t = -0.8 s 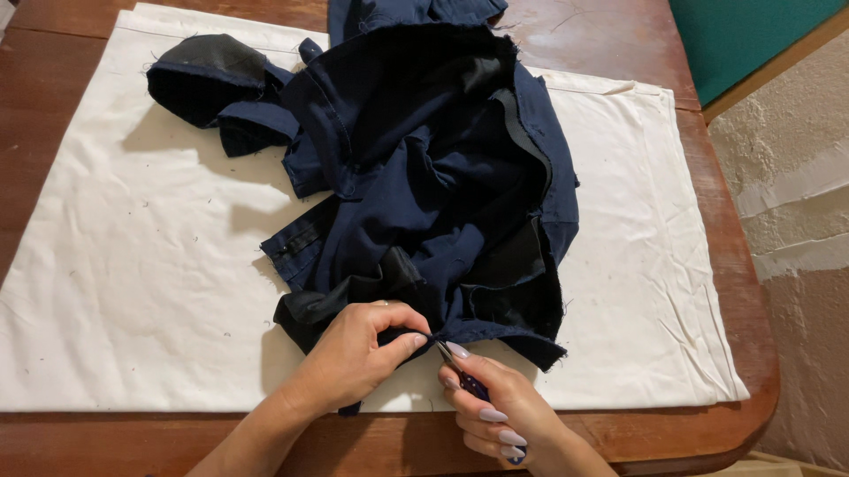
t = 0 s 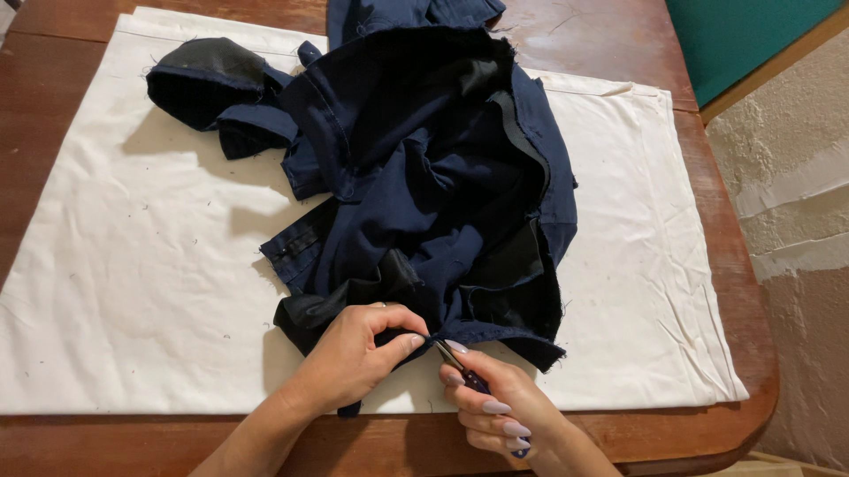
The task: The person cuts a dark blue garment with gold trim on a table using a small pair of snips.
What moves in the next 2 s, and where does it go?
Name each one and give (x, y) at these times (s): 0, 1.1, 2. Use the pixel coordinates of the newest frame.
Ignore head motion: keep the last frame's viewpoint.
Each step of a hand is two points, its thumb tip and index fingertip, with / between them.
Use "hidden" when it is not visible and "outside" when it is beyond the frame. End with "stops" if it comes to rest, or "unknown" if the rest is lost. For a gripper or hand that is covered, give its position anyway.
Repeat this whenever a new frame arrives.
right hand: (454, 346)/(455, 382) (455, 346)/(444, 395) (455, 345)/(440, 395)

